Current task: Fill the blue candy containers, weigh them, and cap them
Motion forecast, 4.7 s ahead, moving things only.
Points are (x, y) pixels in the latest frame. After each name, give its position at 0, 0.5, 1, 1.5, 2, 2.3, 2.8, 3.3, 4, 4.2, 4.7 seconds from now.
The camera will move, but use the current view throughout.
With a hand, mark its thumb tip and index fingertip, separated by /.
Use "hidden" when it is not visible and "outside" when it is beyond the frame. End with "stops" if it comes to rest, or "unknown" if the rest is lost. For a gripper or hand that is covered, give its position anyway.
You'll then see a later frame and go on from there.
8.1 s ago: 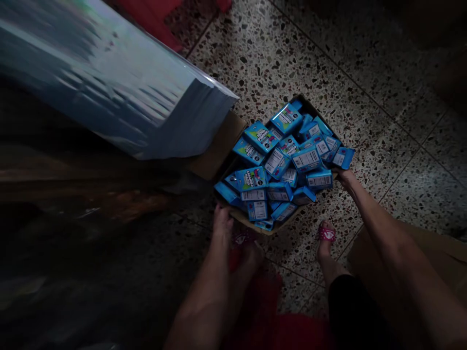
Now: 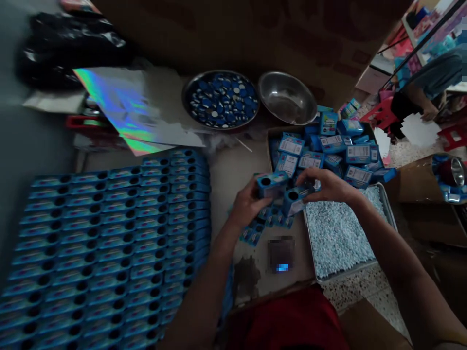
blue candy container: (271, 185) (338, 277) (346, 258) (340, 239) (347, 239) (349, 243) (315, 212) (341, 220) (344, 220) (348, 220) (343, 223)
blue candy container: (296, 199) (380, 291) (363, 262) (355, 246) (348, 247) (349, 253) (316, 221) (340, 229) (346, 228) (351, 227) (345, 232)
left hand: (275, 201)/(267, 179) (352, 256)/(344, 244) (345, 251)/(339, 249) (340, 245)/(332, 246) (343, 250)/(334, 246) (354, 267)/(344, 237) (324, 228)/(311, 212) (347, 232)/(337, 216) (349, 227)/(342, 218) (354, 226)/(348, 220) (350, 241)/(342, 219)
right hand: (302, 201)/(297, 186) (392, 282)/(377, 267) (366, 257)/(355, 238) (359, 247)/(352, 227) (349, 257)/(349, 225) (353, 266)/(349, 230) (350, 205)/(346, 200) (342, 215)/(341, 211) (361, 212)/(360, 205) (361, 215)/(358, 209) (372, 218)/(355, 211)

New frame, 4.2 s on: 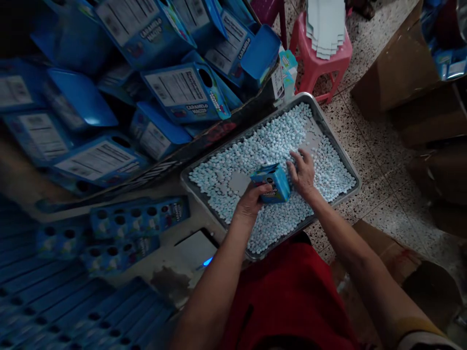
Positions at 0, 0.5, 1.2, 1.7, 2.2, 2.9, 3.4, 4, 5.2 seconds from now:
blue candy container: (267, 177) (246, 189) (239, 195) (240, 190) (237, 167) (251, 186) (247, 197) hidden (250, 197)
blue candy container: (274, 187) (253, 203) (244, 207) (246, 199) (241, 178) (258, 198) (252, 207) hidden (255, 207)
left hand: (272, 185)/(273, 176) (264, 211)/(246, 182) (254, 212)/(238, 194) (256, 201)/(238, 183) (249, 191)/(235, 165) (265, 204)/(250, 181) (257, 211)/(244, 189) unknown
right hand: (290, 161)/(290, 152) (299, 160)/(279, 158) (272, 172)/(250, 172) (257, 188)/(239, 194) (289, 137)/(292, 126) (298, 156)/(288, 161) (256, 176)/(240, 182) (305, 189)/(307, 179) (282, 167)/(263, 171)

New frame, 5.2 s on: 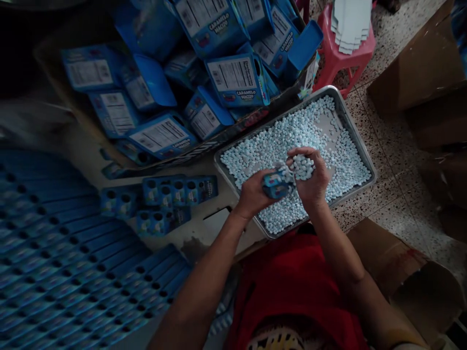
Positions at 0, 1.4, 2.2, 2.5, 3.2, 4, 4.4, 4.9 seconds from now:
blue candy container: (274, 180) (269, 172) (242, 177) (251, 179) (259, 182) (170, 271) (153, 254) (149, 256)
blue candy container: (279, 190) (276, 183) (251, 188) (259, 188) (265, 190) (192, 263) (175, 246) (172, 249)
left hand: (284, 195)/(276, 173) (280, 187)/(267, 164) (259, 191)/(244, 173) (265, 192)/(251, 174) (265, 194)/(260, 178) (212, 253)/(184, 257) (193, 233)/(158, 248) (226, 257)/(217, 259)
right hand: (314, 150)/(295, 154) (301, 151)/(293, 163) (283, 147)/(280, 155) (264, 144)/(263, 158) (304, 176)/(307, 170) (280, 210)/(277, 204) (241, 245)/(234, 243) (239, 222)/(236, 220)

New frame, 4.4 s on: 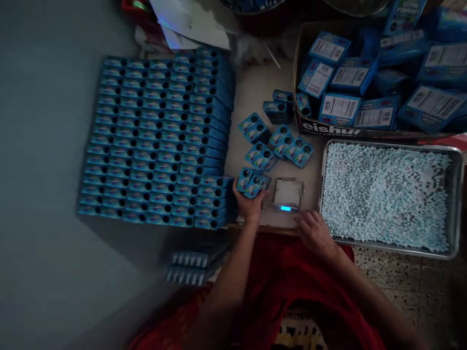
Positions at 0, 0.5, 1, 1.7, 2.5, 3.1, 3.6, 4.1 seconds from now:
blue candy container: (256, 186) (255, 186) (255, 186) (258, 180) (271, 192) (285, 194) stops
left hand: (269, 186)/(239, 178) (265, 224)/(259, 220) (261, 220)/(257, 221) (260, 200)/(252, 196) (265, 205)/(264, 204) (235, 217)/(233, 217) (246, 217)/(247, 213) (263, 207)/(259, 197)
right hand: (300, 223)/(295, 217) (307, 203)/(304, 199) (325, 199)/(326, 195) (290, 213)/(290, 205) (338, 211)/(338, 206) (337, 202)/(342, 198) (368, 205)/(365, 206) (327, 210)/(335, 205)

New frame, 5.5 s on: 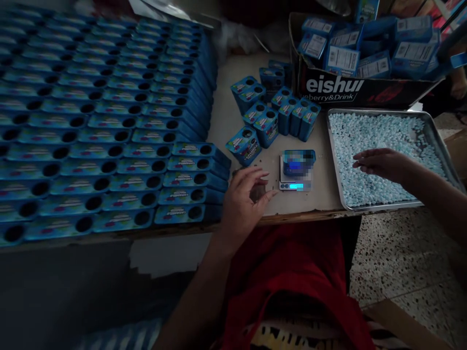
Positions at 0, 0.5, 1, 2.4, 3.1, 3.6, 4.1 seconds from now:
blue candy container: (244, 146) (244, 146) (244, 146) (297, 162) (298, 160) (298, 160) (326, 153)
blue candy container: (298, 162) (298, 162) (310, 157) (215, 138) (206, 139) stops
left hand: (273, 189)/(268, 175) (267, 186)/(260, 167) (301, 161)/(308, 148) (222, 146)/(226, 131) (273, 185)/(269, 168) (282, 175)/(272, 152) (321, 155)/(326, 147)
right hand: (353, 160)/(353, 158) (304, 145)/(316, 149) (332, 117)/(338, 126) (306, 161)/(309, 156) (368, 176)/(368, 174) (370, 164)/(366, 165) (365, 142)/(358, 148)

